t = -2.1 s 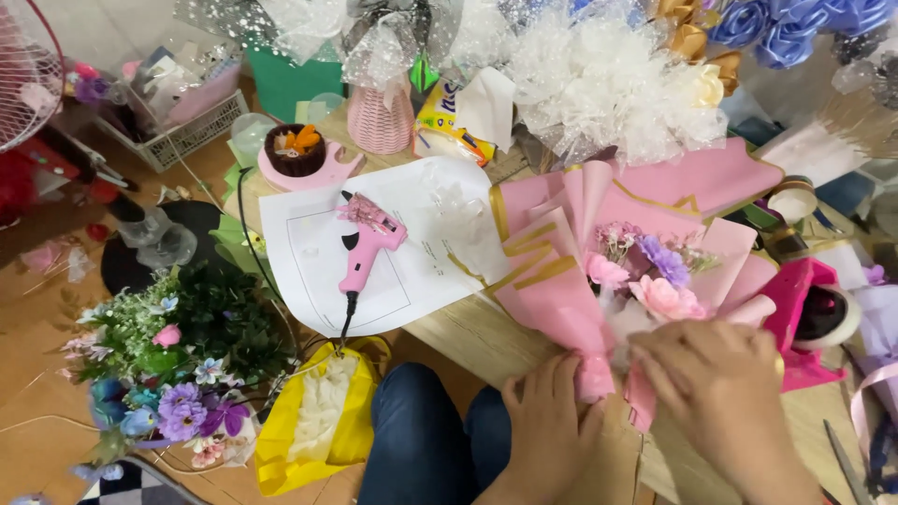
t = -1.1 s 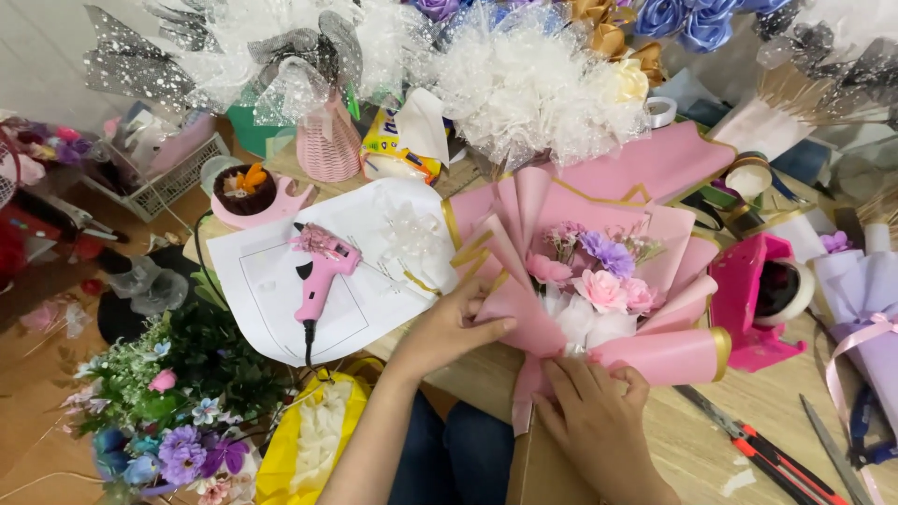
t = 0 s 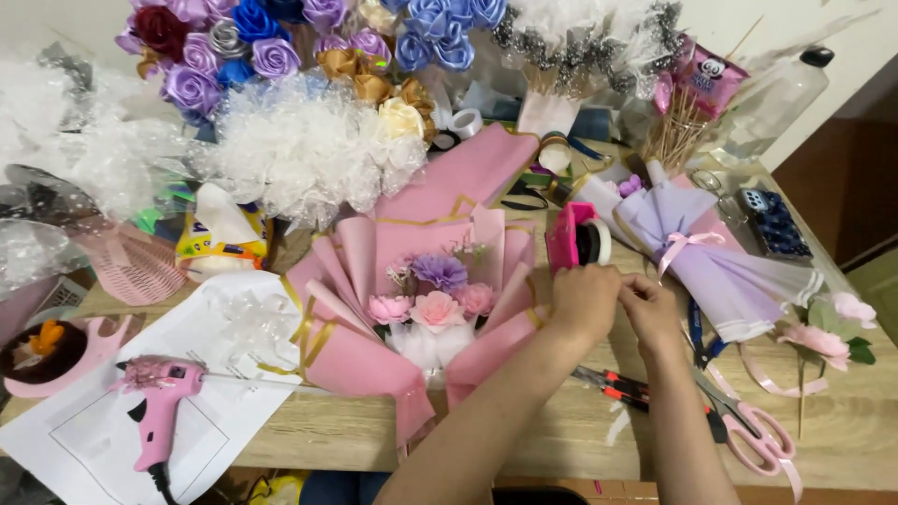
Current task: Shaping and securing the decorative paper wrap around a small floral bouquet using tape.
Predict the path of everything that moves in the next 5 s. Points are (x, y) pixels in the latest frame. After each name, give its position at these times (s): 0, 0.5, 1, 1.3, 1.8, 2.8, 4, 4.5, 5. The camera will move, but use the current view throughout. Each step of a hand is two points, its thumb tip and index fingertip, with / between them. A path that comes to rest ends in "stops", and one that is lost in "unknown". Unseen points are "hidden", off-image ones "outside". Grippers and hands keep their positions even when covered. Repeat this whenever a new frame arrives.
strip of clear tape: hidden (624, 304) (623, 352) (612, 368) (623, 381) (599, 363) (596, 365) (605, 380) (446, 456)
left hand: (605, 293)/(607, 294) (592, 289)/(597, 291) (618, 295)/(619, 284) (625, 364)/(615, 353) (615, 372)/(610, 386) (596, 377)/(592, 387) (599, 376)/(596, 386) (604, 401)/(594, 412) (420, 484)/(417, 481)
right hand: (611, 282)/(608, 281) (632, 318)/(632, 328) (627, 351)/(630, 364) (627, 361)/(628, 370) (636, 366)/(627, 359) (603, 331)/(608, 325) (604, 330)/(599, 341) (621, 345)/(615, 345) (478, 434)/(477, 418)

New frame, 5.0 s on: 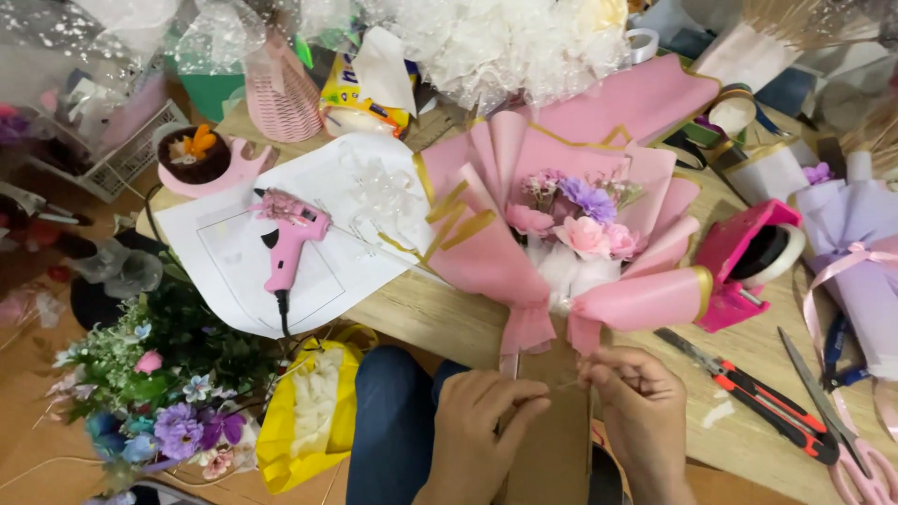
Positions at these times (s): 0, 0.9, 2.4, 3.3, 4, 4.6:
strip of clear tape: (564, 382) (523, 322) (518, 312) (523, 304) stops
left hand: (545, 400)/(541, 395) (490, 332)/(483, 310) (491, 309)/(491, 316) (497, 306)/(496, 305) (500, 305)/(499, 306) (503, 307)/(504, 307)
right hand: (592, 373)/(597, 357) (566, 325)/(579, 316) (546, 309)/(544, 310) (548, 306)/(551, 298) (557, 296)/(568, 295) (555, 303)/(568, 298)

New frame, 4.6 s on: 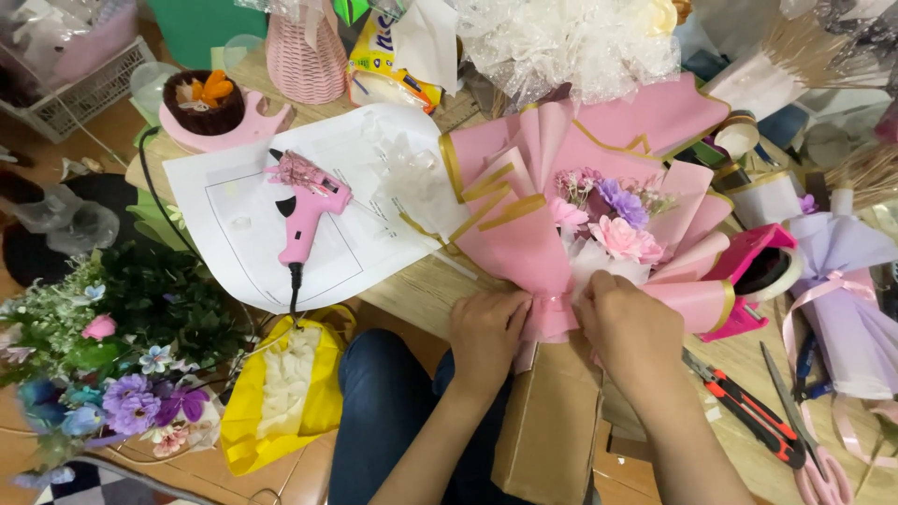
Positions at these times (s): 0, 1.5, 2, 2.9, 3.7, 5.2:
pink-wrapped flower bouquet: (603, 245) (614, 257) (634, 256) (603, 266) (602, 238) (585, 242)
left hand: (531, 304)/(532, 304) (529, 302)/(528, 303) (550, 304)/(558, 288) (527, 304)/(515, 281) (504, 274)/(495, 253) (493, 353)/(490, 335)
right hand: (586, 304)/(597, 300) (532, 496)/(520, 436) (552, 450)/(540, 449) (542, 472)/(521, 448) (743, 325)/(748, 308) (633, 370)/(614, 358)

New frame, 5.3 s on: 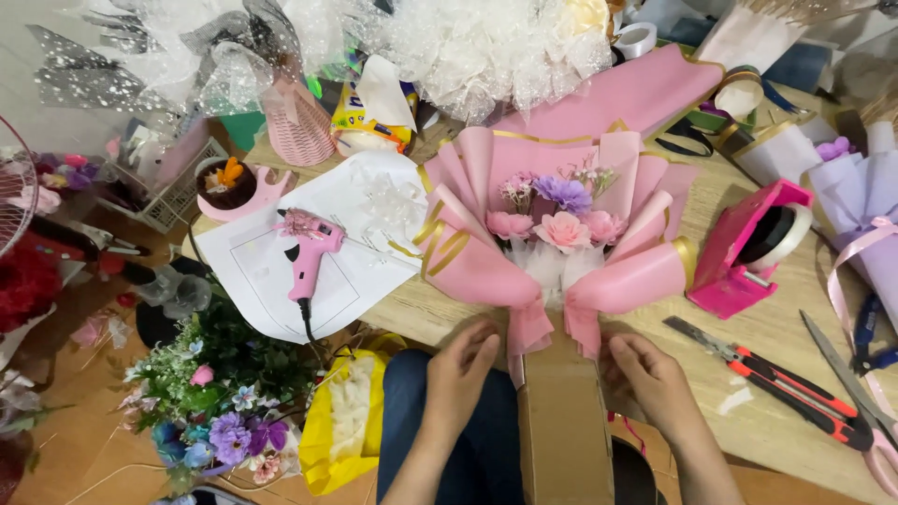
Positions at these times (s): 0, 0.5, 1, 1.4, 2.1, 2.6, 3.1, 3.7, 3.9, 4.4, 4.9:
pink-wrapped flower bouquet: (558, 238) (594, 299) (665, 431) (679, 442) (665, 434) (648, 397) (667, 427) (495, 269) (423, 295) (444, 283) (532, 254)
small pink paper piece: hidden hidden hidden hidden hidden hidden hidden (708, 257) (708, 257) (658, 187) (775, 151)
left hand: (495, 341)/(493, 324) (555, 435)/(550, 373) outside/(603, 454) outside/(639, 490) outside outside/(476, 431) outside (457, 411)/(444, 363) (382, 421)/(369, 382) (408, 407)/(390, 375) (494, 364)/(477, 329)
right hand: (615, 343)/(603, 352) (614, 424)/(633, 393) outside/(625, 469) outside/(643, 468) (622, 504)/(651, 454) (625, 494)/(659, 439) outside/(660, 448) (577, 424)/(569, 371) (653, 353)/(647, 341) (606, 237)/(616, 196) (791, 200)/(794, 194)

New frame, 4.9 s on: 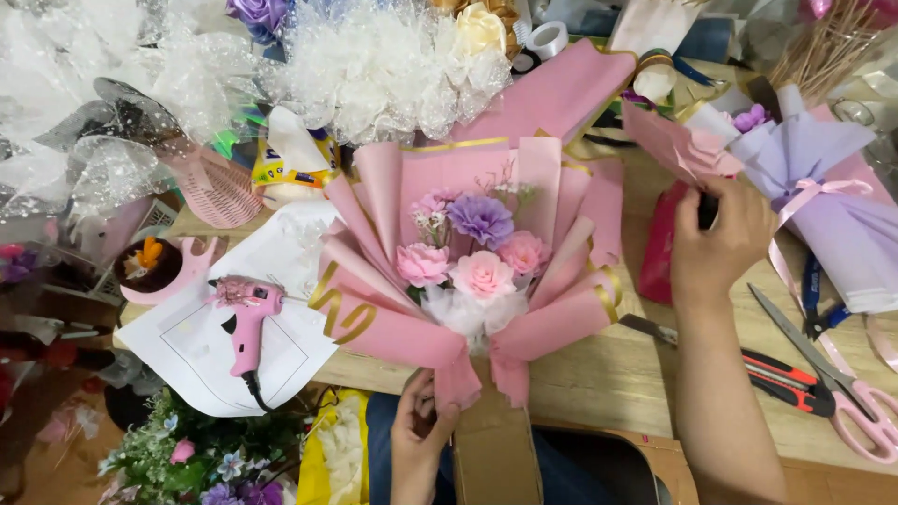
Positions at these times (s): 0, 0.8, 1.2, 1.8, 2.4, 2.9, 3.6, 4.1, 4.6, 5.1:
pink-wrapped flower bouquet: (474, 281) (426, 308) (410, 316) (477, 252) (431, 313) (463, 295) (482, 264) stops
small pink paper piece: (678, 147) (630, 169) (630, 169) (630, 169) (630, 169) (642, 151) (513, 364) (454, 386) (508, 405) (500, 398)
small pink paper piece: (702, 154) (646, 174) stops
gold-edged pink paper sheet: (600, 203) (577, 212) (559, 242) (751, 136) (568, 203) (582, 204) (582, 204) hidden hidden hidden
left hand: (453, 404)/(433, 367) (418, 429)/(394, 378) (409, 441)/(394, 393) (470, 379)/(451, 346) (444, 433)/(421, 394) (465, 423)/(441, 394) (470, 461)/(454, 377) (475, 407)/(444, 376) (516, 432)/(444, 341) (501, 382)/(480, 345)
right hand: (704, 191)/(705, 186) (572, 312)/(554, 263) (542, 249)/(552, 256) (828, 197)/(802, 227) (578, 229)/(572, 215) (653, 173)/(677, 144) (579, 374)/(597, 374) (510, 478)/(487, 430) (545, 422)/(544, 418) (541, 427)/(533, 406)

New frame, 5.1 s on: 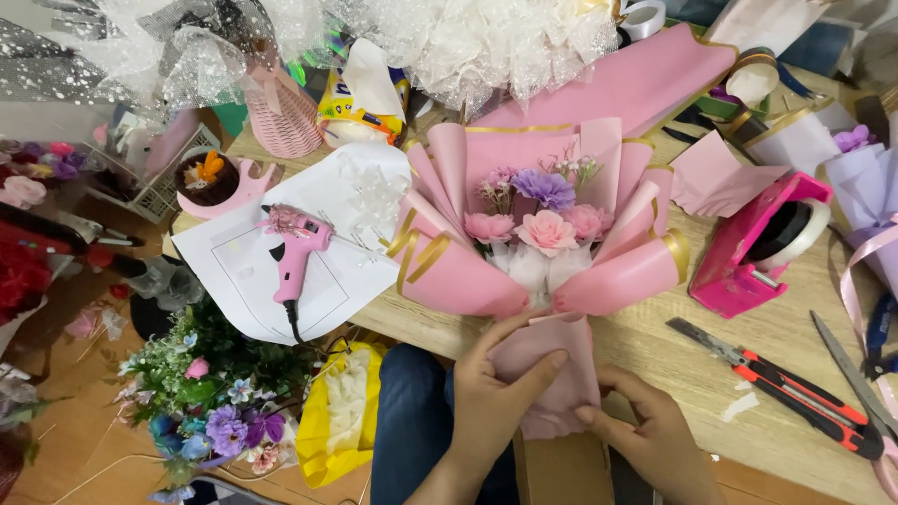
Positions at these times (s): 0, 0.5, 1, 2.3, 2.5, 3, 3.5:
small pink paper piece: (550, 372) (597, 323) (524, 318) (482, 329) (481, 334) (534, 372) (541, 368)
left hand: (558, 356)/(540, 315) (597, 377)/(565, 300) (529, 350)/(526, 335) (508, 348)/(506, 336) (509, 356)/(506, 348) (552, 398)/(526, 416) (558, 408)/(534, 413)
right hand: (578, 410)/(572, 388) (599, 366)/(603, 371) (569, 338)/(569, 333) (549, 336)/(550, 329) (545, 346)/(547, 326) (574, 361)/(571, 351) (590, 327)/(589, 327)

